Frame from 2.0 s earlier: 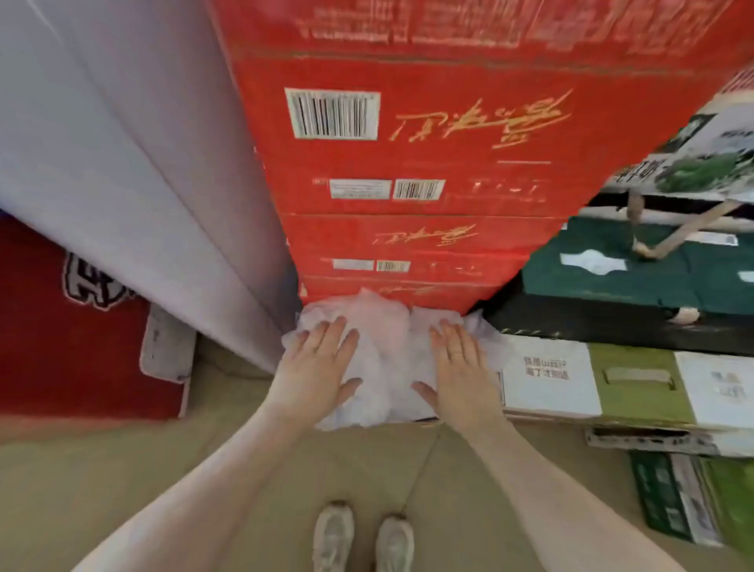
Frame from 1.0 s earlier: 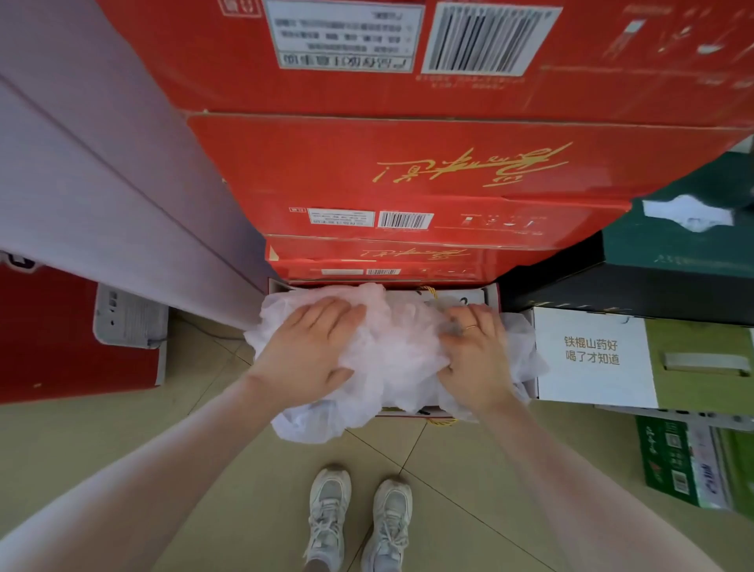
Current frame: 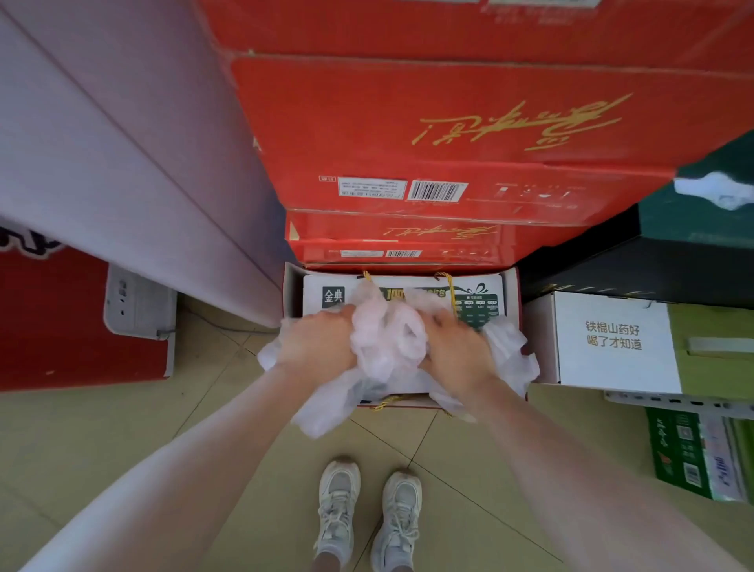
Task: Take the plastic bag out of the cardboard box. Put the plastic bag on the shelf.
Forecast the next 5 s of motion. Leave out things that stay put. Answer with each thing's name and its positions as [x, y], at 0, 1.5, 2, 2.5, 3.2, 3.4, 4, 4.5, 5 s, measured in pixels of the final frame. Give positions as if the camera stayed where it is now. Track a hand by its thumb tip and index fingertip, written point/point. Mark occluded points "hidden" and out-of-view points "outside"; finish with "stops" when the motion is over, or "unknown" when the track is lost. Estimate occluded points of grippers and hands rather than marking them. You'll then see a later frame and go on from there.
crumpled bunch of white plastic bags: [386, 348] outside hidden hidden hidden hidden hidden hidden hidden
right hand: [416, 344]/[416, 306] outside unknown

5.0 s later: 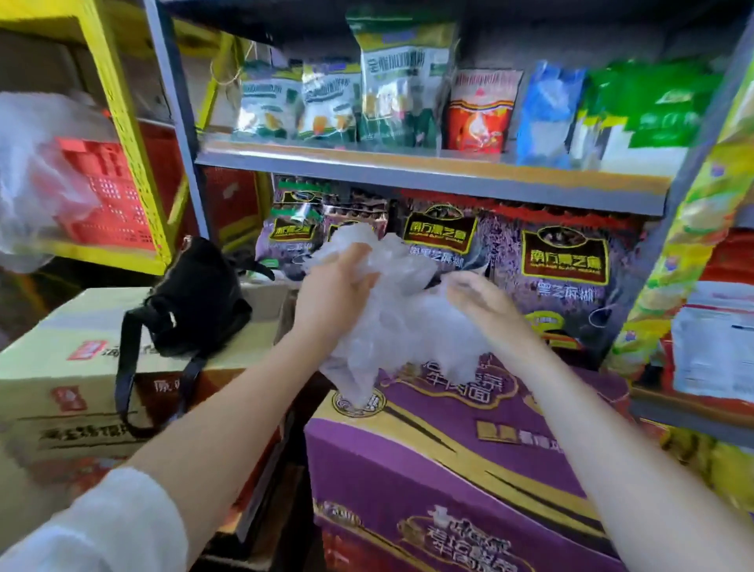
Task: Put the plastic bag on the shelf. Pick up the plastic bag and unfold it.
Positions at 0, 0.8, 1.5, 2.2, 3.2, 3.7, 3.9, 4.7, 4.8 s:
crumpled bunch of white plastic bags: [395, 313] [413, 271] [418, 284] [416, 293] stops
single translucent white plastic bag: hidden hidden hidden [465, 316] [495, 415] [508, 464] [495, 519] [496, 545] [494, 560]
left hand: [373, 269]/[363, 244] [389, 261]/[397, 248] [419, 300]/[435, 281] [424, 313]/[436, 297] [476, 424]/[482, 396] [437, 486]/[455, 406] [530, 457]/[504, 395] [417, 459]/[399, 494] [410, 456]/[396, 494]
right hand: [431, 296]/[435, 282] [471, 271]/[466, 280] [429, 293]/[442, 266] [450, 292]/[457, 275] [531, 392]/[524, 385] [577, 412]/[568, 424] [526, 413]/[524, 427] [569, 427]/[556, 436] [551, 432]/[535, 444]

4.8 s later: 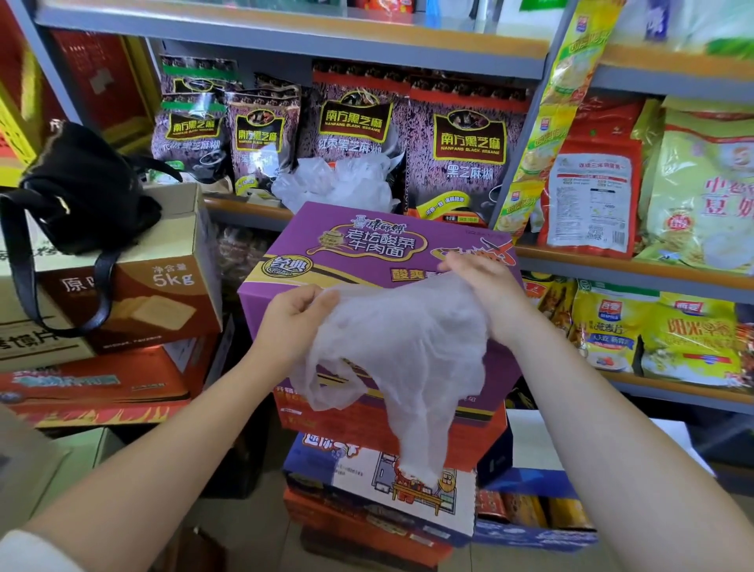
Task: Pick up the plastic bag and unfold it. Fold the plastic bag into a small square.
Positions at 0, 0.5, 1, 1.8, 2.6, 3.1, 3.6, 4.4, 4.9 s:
single translucent white plastic bag: [403, 348] [375, 346] [420, 368] [375, 346] [401, 360] [384, 360] [312, 354] [358, 318] [360, 318]
left hand: [334, 290]/[325, 319] [324, 271]/[341, 287] [406, 316]/[391, 285] [333, 279]/[342, 283] [325, 328]/[341, 335] [369, 274]/[373, 263] [270, 233]/[279, 251] [353, 203]/[343, 219] [368, 193]/[351, 209]
right hand: [443, 252]/[432, 267] [393, 313]/[400, 306] [410, 292]/[432, 293] [455, 304]/[444, 304] [452, 236]/[442, 246] [363, 250]/[400, 268] [369, 315]/[373, 314] [392, 257]/[414, 229] [402, 234]/[395, 239]

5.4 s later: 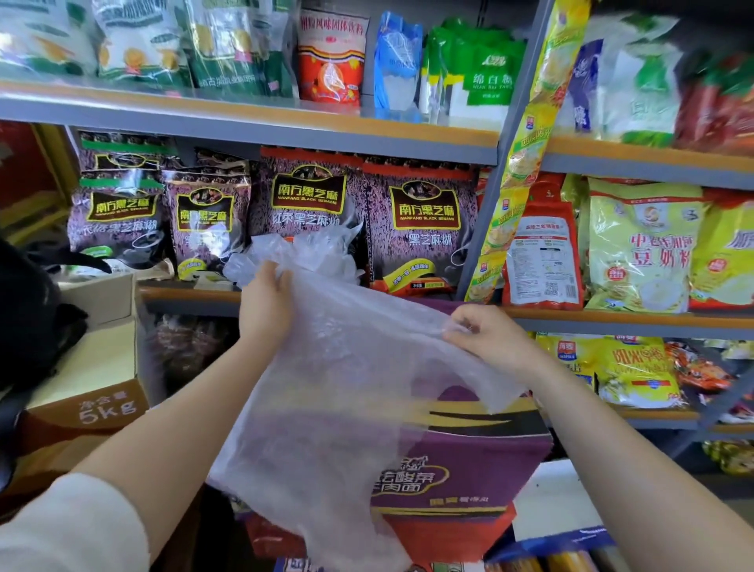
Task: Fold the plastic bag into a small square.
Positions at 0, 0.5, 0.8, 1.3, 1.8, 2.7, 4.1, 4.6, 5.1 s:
single translucent white plastic bag: [336, 401] [343, 405] [347, 405] [343, 414] [375, 416] [381, 419] [365, 457] [404, 422] [401, 406]
left hand: [289, 275]/[288, 280] [395, 305]/[385, 311] [386, 296]/[373, 314] [389, 304]/[377, 314] [391, 333]/[363, 341] [331, 332]/[317, 308] [315, 340]/[297, 341] [327, 314]/[326, 321] [336, 315]/[343, 300]
right hand: [441, 335]/[452, 340] [459, 330]/[453, 328] [449, 320]/[449, 318] [463, 357]/[464, 359] [506, 314]/[503, 318] [420, 303]/[419, 311] [381, 362]/[384, 352] [411, 326]/[414, 332] [408, 312]/[414, 306]

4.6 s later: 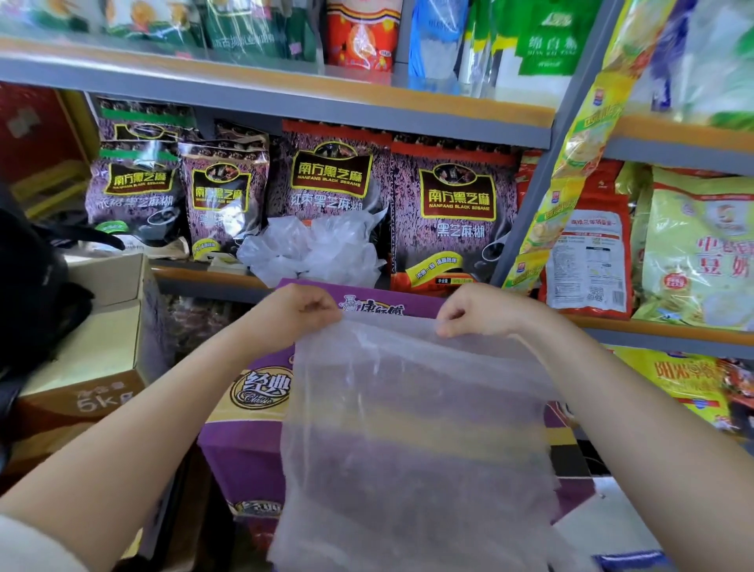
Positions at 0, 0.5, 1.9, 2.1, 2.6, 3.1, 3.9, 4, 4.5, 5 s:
single translucent white plastic bag: [418, 446] [417, 427] [370, 408] [365, 412] [368, 410] [369, 410] [348, 413] [345, 411] [344, 404] [384, 407]
left hand: [340, 315]/[337, 323] [349, 317]/[358, 302] [373, 321]/[334, 283] [372, 323]/[324, 283] [389, 345]/[352, 277] [418, 305]/[401, 296] [442, 332]/[427, 300] [434, 325]/[424, 297] [440, 325]/[430, 302] [469, 329]/[460, 332]
right hand: [434, 334]/[436, 341] [431, 317]/[439, 312] [417, 331]/[432, 322] [423, 333]/[432, 334] [436, 325]/[438, 329] [503, 338]/[504, 346] [478, 324]/[475, 299] [438, 346]/[441, 315] [543, 350]/[552, 357] [578, 331]/[563, 319]

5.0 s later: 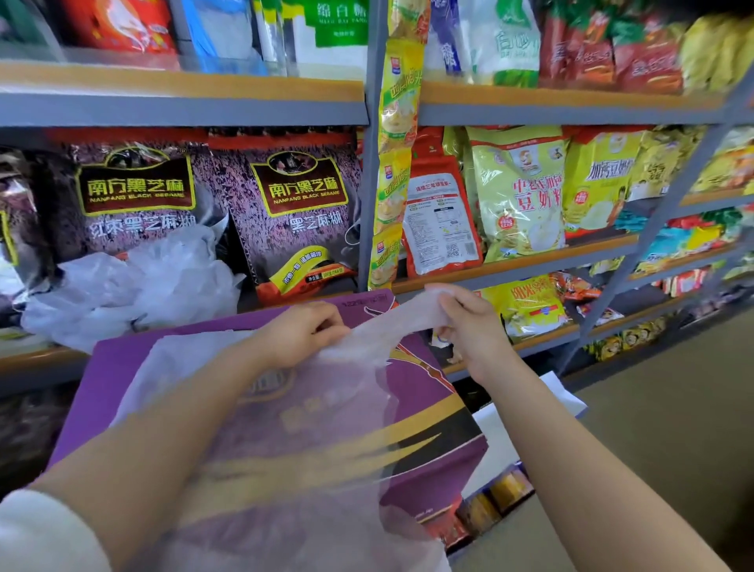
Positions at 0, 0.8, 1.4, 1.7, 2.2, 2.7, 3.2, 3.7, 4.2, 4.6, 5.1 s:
single translucent white plastic bag: [277, 448] [276, 448] [277, 451] [286, 454] [274, 465] [224, 458] [183, 468] [196, 466] [202, 470] [210, 467] [326, 441]
left hand: [346, 328]/[338, 334] [325, 322]/[323, 315] [314, 339]/[302, 334] [290, 333]/[268, 340] [330, 327]/[321, 328] [324, 347]/[301, 332] [298, 323]/[291, 334] [293, 320]/[289, 302] [282, 343]/[267, 310] [279, 336]/[266, 308] [270, 319]/[248, 319]
right hand: [442, 298]/[427, 291] [375, 330]/[374, 322] [392, 318]/[399, 321] [383, 317]/[375, 316] [377, 332]/[380, 338] [390, 339]/[401, 348] [374, 326]/[386, 340] [398, 331]/[386, 319] [347, 343]/[353, 312] [381, 329]/[395, 319] [385, 272]/[382, 247]

